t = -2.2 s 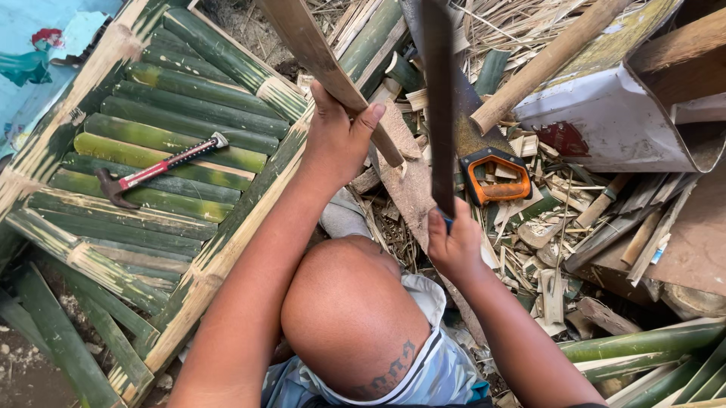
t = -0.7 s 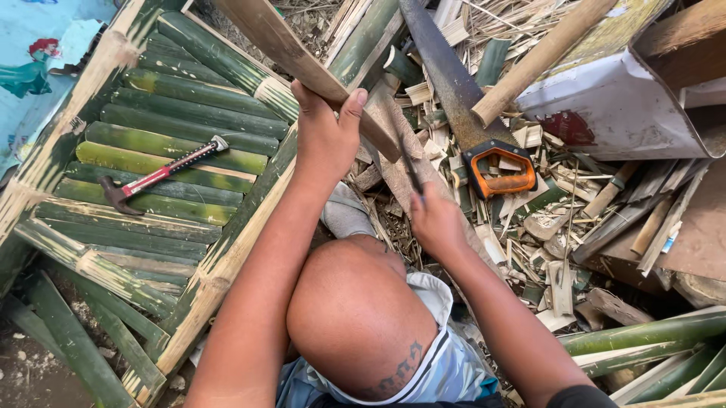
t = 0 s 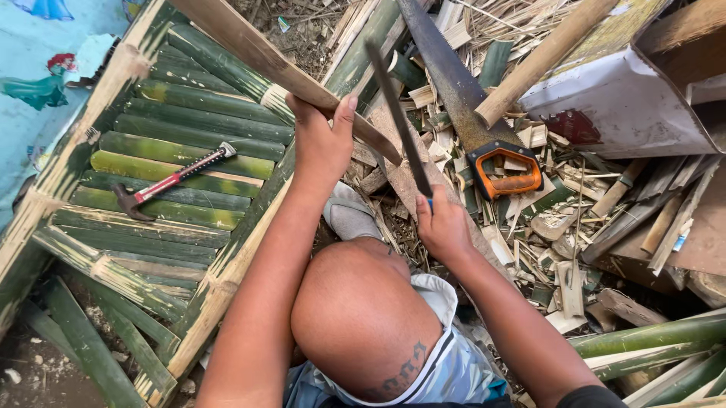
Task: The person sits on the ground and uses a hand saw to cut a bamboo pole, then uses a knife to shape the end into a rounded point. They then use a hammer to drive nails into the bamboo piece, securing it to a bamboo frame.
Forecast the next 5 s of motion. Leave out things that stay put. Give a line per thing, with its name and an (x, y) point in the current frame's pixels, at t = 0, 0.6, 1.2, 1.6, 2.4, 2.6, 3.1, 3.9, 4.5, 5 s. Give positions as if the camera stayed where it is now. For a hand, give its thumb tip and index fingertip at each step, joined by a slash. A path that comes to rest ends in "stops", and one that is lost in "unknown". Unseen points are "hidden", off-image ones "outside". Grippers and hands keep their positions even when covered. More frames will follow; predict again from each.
tan bamboo slat: (284, 70) (278, 83) (252, 97) (245, 97) (245, 131) (234, 144) (228, 133) (225, 158) (160, 124) (292, 203)
blue-handled machete: (402, 127) (484, 113) (416, 143) (440, 132) (412, 182) (461, 203) (416, 211) (413, 214) (418, 212) (451, 227)
left hand: (352, 94)/(308, 81) (332, 95)/(279, 89) (304, 95)/(270, 97) (288, 97)/(269, 110) (272, 115)/(257, 142) (262, 129)/(254, 147) (280, 127)/(260, 135) (256, 138)/(250, 147) (195, 135)/(198, 105) (289, 172)/(320, 186)
right hand: (420, 194)/(428, 191) (442, 207)/(445, 205) (425, 208)/(433, 202) (433, 216)/(440, 208) (426, 236)/(436, 228) (456, 248)/(464, 250) (435, 262)/(444, 255) (433, 256)/(442, 249) (443, 260)/(452, 255) (472, 266)/(481, 259)

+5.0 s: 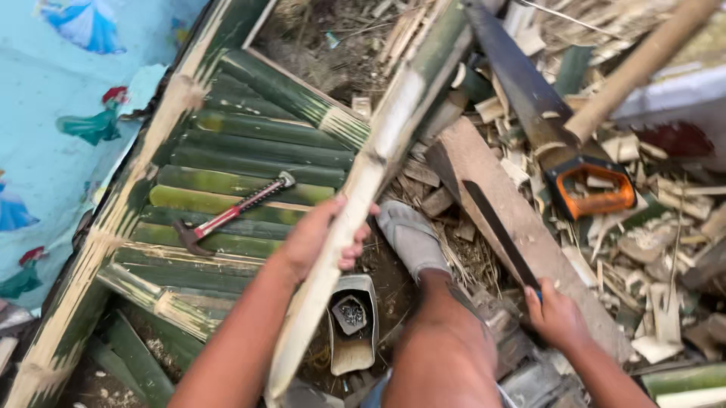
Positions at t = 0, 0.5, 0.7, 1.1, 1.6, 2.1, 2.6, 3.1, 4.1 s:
tan bamboo slat: (346, 227) (375, 288) (382, 296) (381, 289) (385, 298) (380, 288) (388, 283) (389, 283) (382, 286)
blue-handled machete: (505, 240) (467, 186) (445, 157) (452, 159) (675, 299) (699, 203) (495, 164) (478, 177) (475, 176)
left hand: (344, 194)/(375, 207) (407, 243)/(410, 256) (417, 243)/(416, 250) (418, 240)/(413, 249) (424, 246)/(408, 253) (413, 251)/(400, 255) (417, 261)/(400, 254) (418, 269)/(398, 254) (412, 279)/(395, 260)
right hand: (530, 284)/(539, 277) (474, 248)/(487, 232) (460, 241)/(478, 221) (460, 227)/(471, 219) (495, 293)/(497, 268) (505, 291)/(510, 259) (475, 243)/(472, 246) (465, 234)/(469, 242) (464, 241)/(472, 250)

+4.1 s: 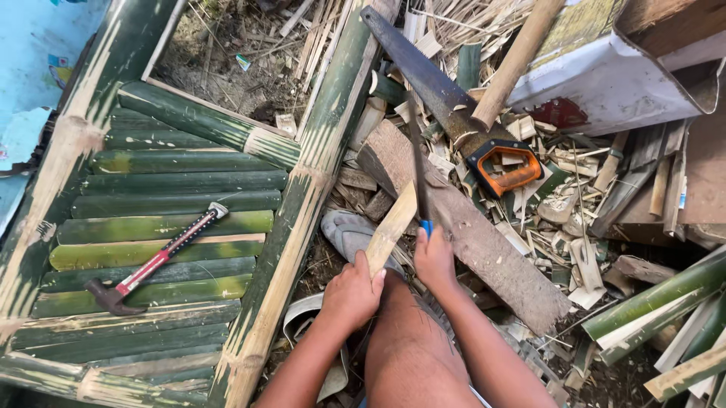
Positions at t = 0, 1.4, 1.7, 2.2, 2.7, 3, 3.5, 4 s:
tan bamboo slat: (354, 289) (380, 298) (413, 297) (417, 301) (415, 302) (411, 302) (394, 308) (380, 304)
blue-handled machete: (417, 168) (423, 166) (427, 163) (428, 170) (488, 152) (425, 175) (430, 175) (429, 169)
left hand: (382, 274)/(361, 261) (400, 255)/(391, 268) (419, 235)/(428, 258) (420, 239)/(403, 260) (417, 240)/(406, 258) (419, 245)/(400, 260) (412, 255)/(388, 259) (402, 263)/(382, 264)
right hand: (420, 229)/(428, 235) (424, 232)/(428, 227) (427, 235)/(437, 222) (428, 248)/(433, 239) (437, 255)/(437, 246) (424, 247)/(432, 241) (425, 240)/(433, 240) (426, 240)/(428, 245)

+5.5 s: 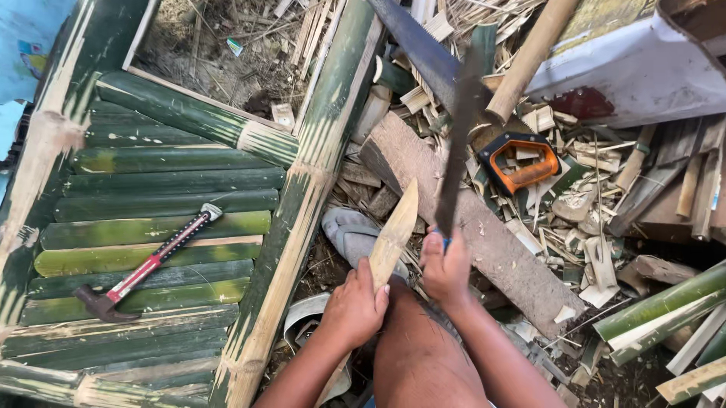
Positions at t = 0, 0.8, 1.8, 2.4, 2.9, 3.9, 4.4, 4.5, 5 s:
tan bamboo slat: (354, 312) (350, 309) (300, 303) (287, 318) (308, 309) (240, 271) (246, 270) (243, 278) (259, 264)
blue-handled machete: (457, 147) (440, 166) (429, 157) (375, 203) (386, 197) (463, 167) (445, 223) hidden hidden
left hand: (385, 287)/(365, 261) (383, 287)/(358, 254) (339, 286)/(321, 267) (332, 317)/(313, 291) (341, 301)/(324, 285) (184, 312)/(206, 287) (254, 266)/(224, 258) (245, 265)/(218, 256) (256, 256)/(234, 251)
right hand: (430, 236)/(428, 236) (428, 231)/(434, 231) (435, 221)/(438, 216) (435, 230)/(450, 226) (443, 237)/(456, 232) (488, 217)/(504, 210) (346, 209)/(339, 193) (313, 219)/(300, 208) (278, 236)/(266, 233)

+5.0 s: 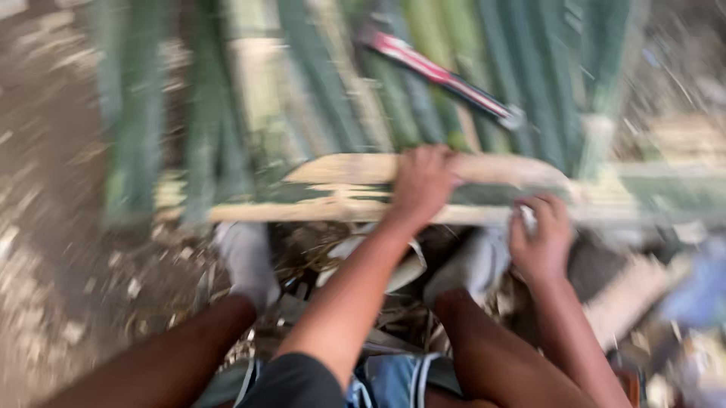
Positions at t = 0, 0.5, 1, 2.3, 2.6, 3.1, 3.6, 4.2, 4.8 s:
tan bamboo slat: (422, 169) (411, 145) (411, 145) (411, 145) (411, 145) (411, 145) (411, 145) (411, 145) (424, 151)
red-handled claw hammer: (437, 74) (437, 74) (437, 74) (437, 146) (477, 235) (486, 233) (484, 238) (567, 231) (580, 227)
white plastic nail container: (380, 258) (380, 258) (353, 233) (360, 242) (370, 251) stops
small metal nail: hidden hidden hidden hidden (389, 246) (388, 253) hidden hidden (526, 150)
left hand: (462, 178)/(459, 153) (359, 203)/(356, 199) (346, 249)/(345, 239) (387, 244)/(392, 246) (383, 251)/(394, 241) (384, 248)/(390, 246) (384, 251)/(388, 245) (487, 177)/(495, 166) (532, 159)/(538, 150)
right hand: (515, 204)/(518, 192) (411, 184)/(409, 176) (392, 228)/(398, 206) (453, 212)/(473, 198) (473, 255)/(486, 261) (476, 252)/(484, 257) (474, 254)/(482, 256) (563, 252)/(566, 255) (569, 243)/(563, 254)

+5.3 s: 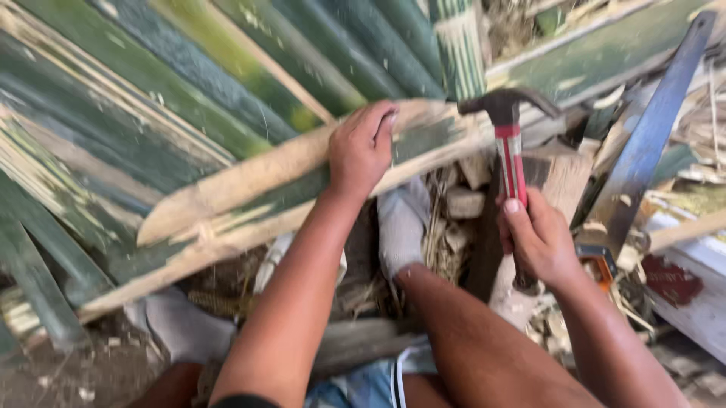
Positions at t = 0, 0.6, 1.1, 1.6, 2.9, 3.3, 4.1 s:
red-handled claw hammer: (514, 181) (487, 173) (464, 171) (480, 160) (525, 181) (499, 162) (547, 165)
left hand: (396, 112)/(399, 100) (397, 118)/(398, 108) (396, 118)/(397, 110) (393, 114)/(395, 105) (384, 138)/(366, 106) stops
right hand: (509, 198)/(501, 201) (484, 208)/(491, 190) (465, 200)/(474, 188) (476, 188)/(479, 177) (518, 201)/(507, 204) (492, 198)/(495, 193) (511, 194)/(514, 183)

